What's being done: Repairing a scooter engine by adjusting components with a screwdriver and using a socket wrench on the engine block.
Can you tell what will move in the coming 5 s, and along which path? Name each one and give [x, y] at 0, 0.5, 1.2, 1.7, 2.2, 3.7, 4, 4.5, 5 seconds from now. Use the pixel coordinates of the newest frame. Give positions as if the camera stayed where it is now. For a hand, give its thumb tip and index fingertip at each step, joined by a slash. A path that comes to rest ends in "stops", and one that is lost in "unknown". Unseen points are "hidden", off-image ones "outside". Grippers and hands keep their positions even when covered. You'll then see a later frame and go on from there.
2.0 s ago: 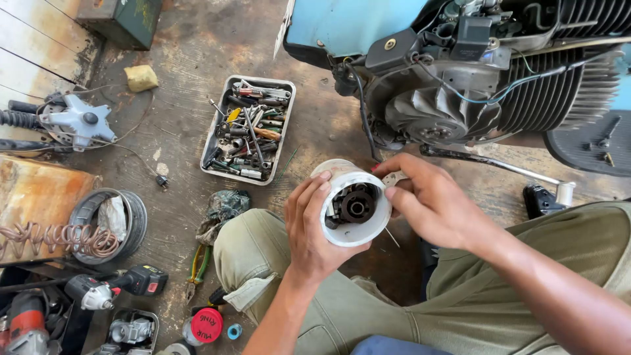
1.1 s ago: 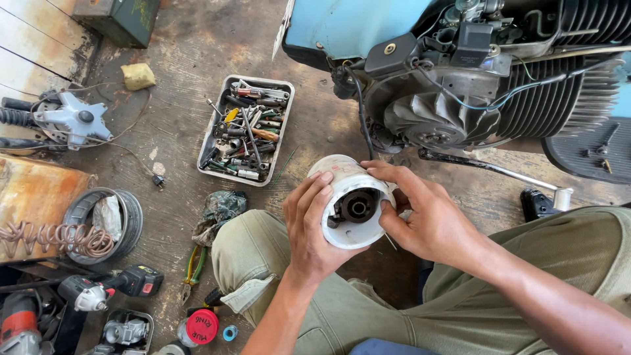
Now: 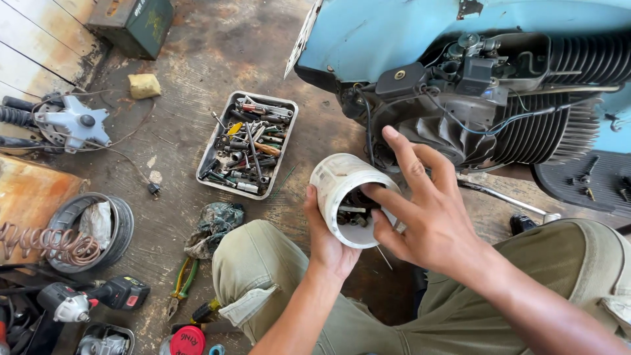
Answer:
white plastic parts container: [353, 200] [347, 200] [346, 201] [343, 202] [344, 203] [347, 203] [325, 175] [314, 209] [311, 216]
left hand: [306, 189]/[347, 172] [307, 190]/[341, 174] [306, 195]/[339, 177] [303, 196]/[337, 177] [305, 197]/[339, 179] [311, 195]/[343, 179] [292, 163]/[320, 162] [296, 200]/[310, 197] [293, 210]/[301, 214]
right hand: [379, 212]/[370, 186] [360, 195]/[372, 188] [370, 198]/[374, 193] [355, 200]/[356, 190] [355, 205]/[370, 193] [361, 198]/[368, 192] [325, 157]/[333, 159] [321, 201]/[321, 203] [315, 208]/[316, 206]

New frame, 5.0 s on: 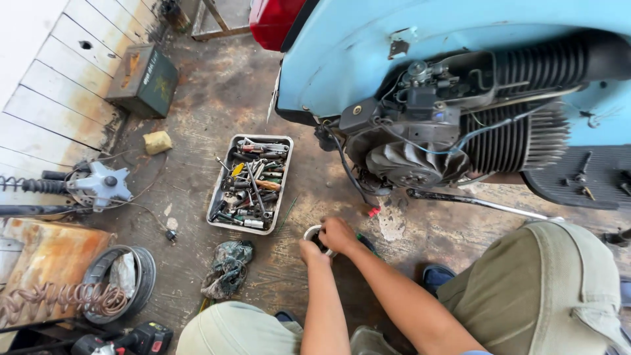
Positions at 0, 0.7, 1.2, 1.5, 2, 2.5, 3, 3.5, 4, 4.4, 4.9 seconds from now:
white plastic parts container: [317, 240] [332, 240] stops
left hand: [299, 235]/[308, 238] [379, 120]/[380, 117] [425, 127]/[420, 123] [434, 120]/[433, 114] [439, 107]/[453, 84] [441, 101]/[462, 71] [439, 107]/[458, 76] [440, 105]/[452, 85] stops
right hand: [319, 233]/[321, 230] [444, 169]/[459, 153] [482, 154]/[486, 145] [461, 145]/[468, 137] [443, 124]/[454, 130] [452, 120]/[484, 120] [452, 117]/[489, 116] [459, 116]/[493, 117] [451, 116]/[486, 120] stops

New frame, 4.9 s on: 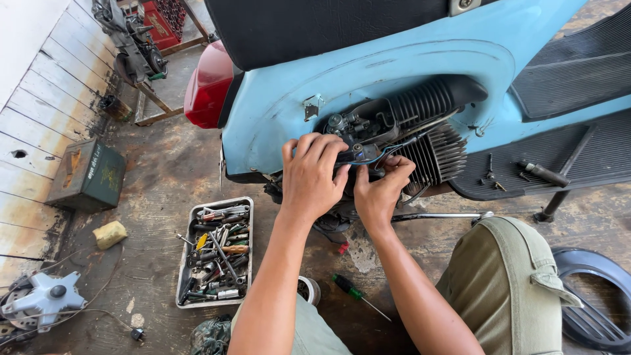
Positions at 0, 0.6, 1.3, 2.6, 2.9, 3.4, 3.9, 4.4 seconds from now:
left hand: [346, 164]/[345, 146] [344, 164]/[345, 146] [345, 164]/[344, 147] [207, 250]/[209, 239] [191, 295]/[195, 290] [237, 301]/[236, 298] [250, 297]/[244, 294] [255, 267]/[253, 262]
right hand: [365, 162]/[388, 164] [365, 163]/[385, 162] [361, 164]/[387, 161] [264, 224]/[261, 219] [252, 244]/[248, 241] [252, 263]/[250, 260] [257, 273]/[256, 269] [258, 230]/[255, 226]

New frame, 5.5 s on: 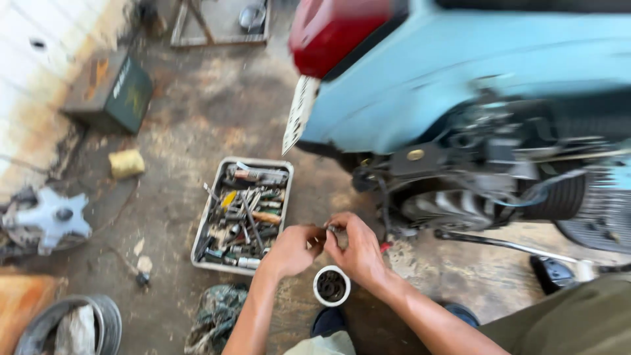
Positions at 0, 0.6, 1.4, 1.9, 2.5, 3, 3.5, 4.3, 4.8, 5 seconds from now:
small dark L-shaped wrench: [326, 231] [536, 213] [510, 187] [513, 181] [530, 178] [538, 169] [540, 164] [544, 173] [546, 186] [534, 188]
left hand: [321, 247]/[324, 245] [492, 177]/[500, 153] [505, 149]/[516, 134] [508, 147]/[518, 134] [515, 147]/[522, 134] [510, 149]/[518, 137] [508, 149]/[516, 138] [514, 151]/[522, 137] [516, 153]/[526, 137] [521, 152]/[530, 138]
right hand: [326, 233]/[331, 224] [525, 234]/[525, 214] [517, 198]/[520, 193] [510, 194]/[518, 181] [527, 194]/[527, 178] [547, 185]/[548, 177] [552, 173]/[550, 168] [555, 187]/[556, 175] [547, 202]/[551, 189] [536, 207]/[541, 189]

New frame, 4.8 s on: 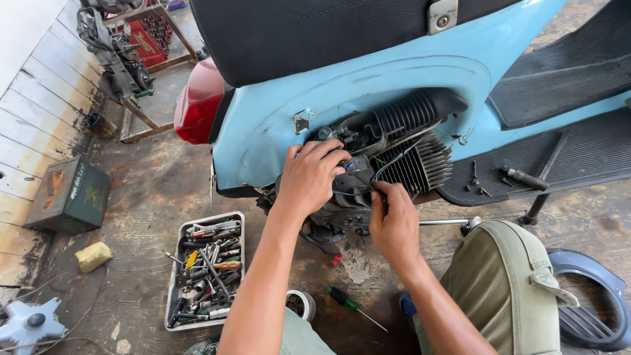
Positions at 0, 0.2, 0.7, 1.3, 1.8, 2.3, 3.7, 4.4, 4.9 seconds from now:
small dark L-shaped wrench: [369, 184] [361, 188] [360, 184] [362, 180] [366, 173] [368, 172] [375, 179] [380, 186] [377, 186]
left hand: [343, 168]/[347, 156] [344, 167]/[348, 156] [344, 167]/[349, 155] [342, 167]/[348, 157] [342, 167]/[346, 159] [342, 167]/[348, 158] [336, 165]/[340, 143] [336, 169]/[336, 141] [339, 170]/[340, 147]
right hand: [373, 195]/[373, 185] [367, 200]/[366, 187] [363, 196]/[363, 181] [362, 191]/[360, 181] [373, 184]/[366, 179] [379, 179]/[370, 177] [387, 182]/[378, 178] [395, 192]/[385, 190] [386, 192]/[377, 187]

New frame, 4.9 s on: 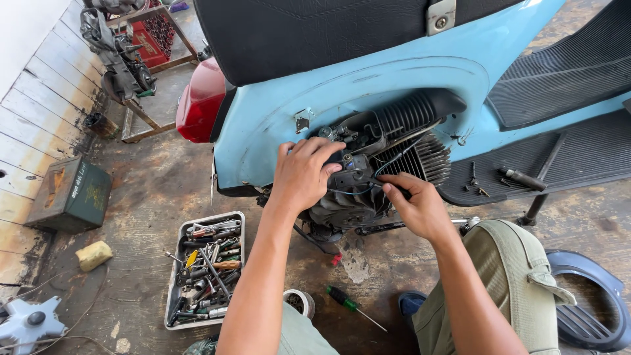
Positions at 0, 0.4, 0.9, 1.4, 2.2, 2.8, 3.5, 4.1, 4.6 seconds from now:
small dark L-shaped wrench: [378, 183] [368, 179] [354, 182] [354, 183] [358, 181] [363, 179] [362, 175] [369, 198] [329, 277]
left hand: [340, 167]/[341, 144] [338, 165]/[346, 154] [343, 167]/[347, 158] [342, 166]/[349, 159] [341, 166]/[347, 160] [341, 166]/[347, 160] [338, 167]/[343, 142] [325, 171]/[322, 139] [301, 237]/[292, 238]
right hand: [387, 189]/[378, 185] [373, 191]/[369, 181] [356, 201]/[358, 183] [354, 202]/[354, 179] [367, 197]/[357, 180] [375, 195]/[363, 182] [377, 190]/[366, 176] [393, 209]/[376, 199] [335, 275]/[342, 281]

